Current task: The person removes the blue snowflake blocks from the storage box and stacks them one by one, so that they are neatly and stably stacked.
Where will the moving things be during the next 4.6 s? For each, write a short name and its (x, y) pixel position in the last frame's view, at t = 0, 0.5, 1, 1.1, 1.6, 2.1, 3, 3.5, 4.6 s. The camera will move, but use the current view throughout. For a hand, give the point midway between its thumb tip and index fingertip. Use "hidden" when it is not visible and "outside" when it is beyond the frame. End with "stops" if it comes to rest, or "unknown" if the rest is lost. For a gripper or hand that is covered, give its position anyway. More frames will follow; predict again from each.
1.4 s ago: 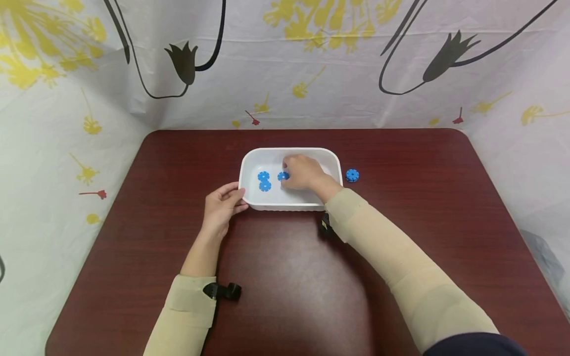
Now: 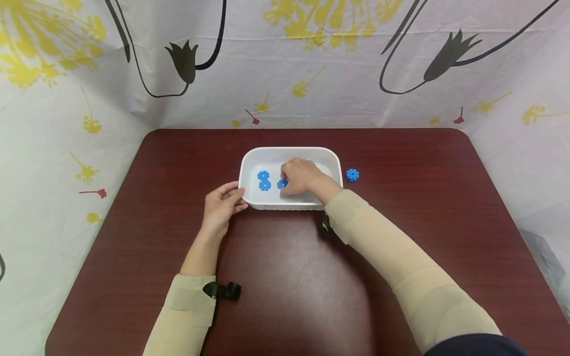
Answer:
blue snowflake block: (282, 184) (282, 184) (284, 183) (285, 183) (286, 182) (291, 174) (311, 165) (323, 161) (347, 160)
right hand: (290, 186) (289, 186) (291, 186) (291, 186) (293, 185) (298, 176) (320, 168) (332, 164) (355, 162)

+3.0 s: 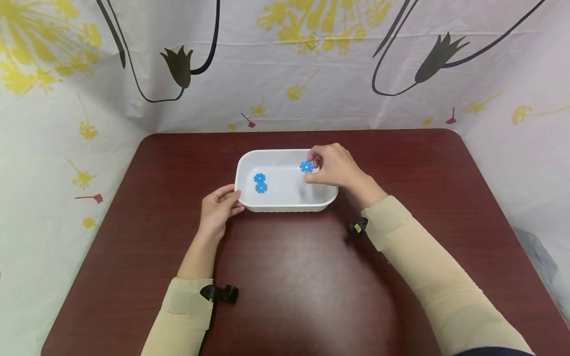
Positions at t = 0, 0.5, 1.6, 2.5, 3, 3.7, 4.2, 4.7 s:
blue snowflake block: (306, 166) (318, 163) (341, 161) (351, 169) (349, 173) stops
right hand: (315, 169) (327, 165) (349, 163) (358, 171) (356, 175) (356, 176) (356, 173) (356, 154)

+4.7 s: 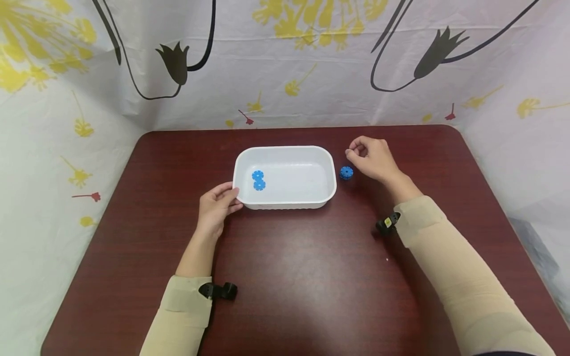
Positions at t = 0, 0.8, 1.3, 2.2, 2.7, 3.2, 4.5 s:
right hand: (354, 151) (320, 151) (301, 159) (278, 170) (274, 176) (271, 183) (270, 187)

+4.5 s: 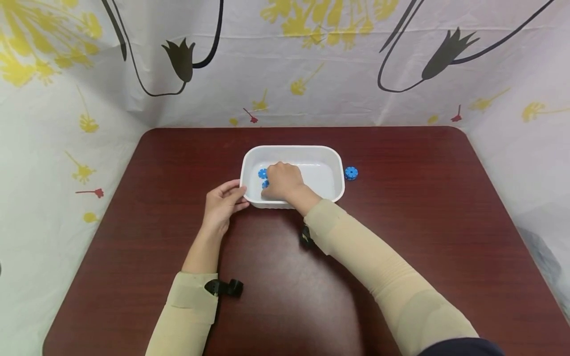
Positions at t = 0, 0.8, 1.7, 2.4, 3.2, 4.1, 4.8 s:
blue snowflake block: (266, 184) (270, 185) (278, 182) (279, 180) (280, 181) (285, 178) (299, 169)
right hand: (274, 186) (277, 188) (288, 185) (287, 185) (290, 184) (291, 180) (306, 172)

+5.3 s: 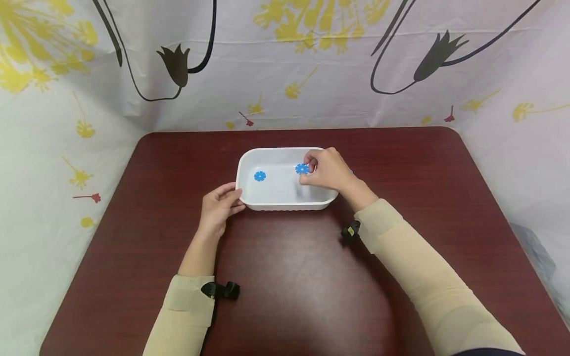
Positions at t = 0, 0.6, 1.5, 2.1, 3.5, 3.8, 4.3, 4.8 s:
blue snowflake block: (302, 169) (317, 163) (346, 160) (349, 168) (347, 173) stops
right hand: (310, 172) (325, 165) (352, 164) (356, 170) (354, 174) (355, 167) (340, 146) (315, 147)

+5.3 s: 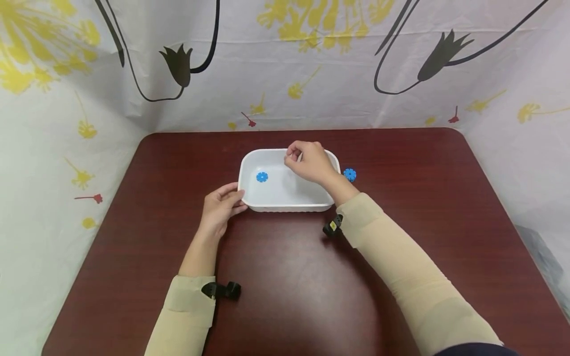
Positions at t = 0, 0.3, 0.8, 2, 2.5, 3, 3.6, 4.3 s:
blue snowflake block: (262, 177) (262, 177) (262, 177) (263, 181) (263, 182) (266, 181) (274, 171) (296, 169)
right hand: (293, 157) (282, 164) (272, 173) (270, 184) (271, 186) (275, 185) (282, 174) (304, 172)

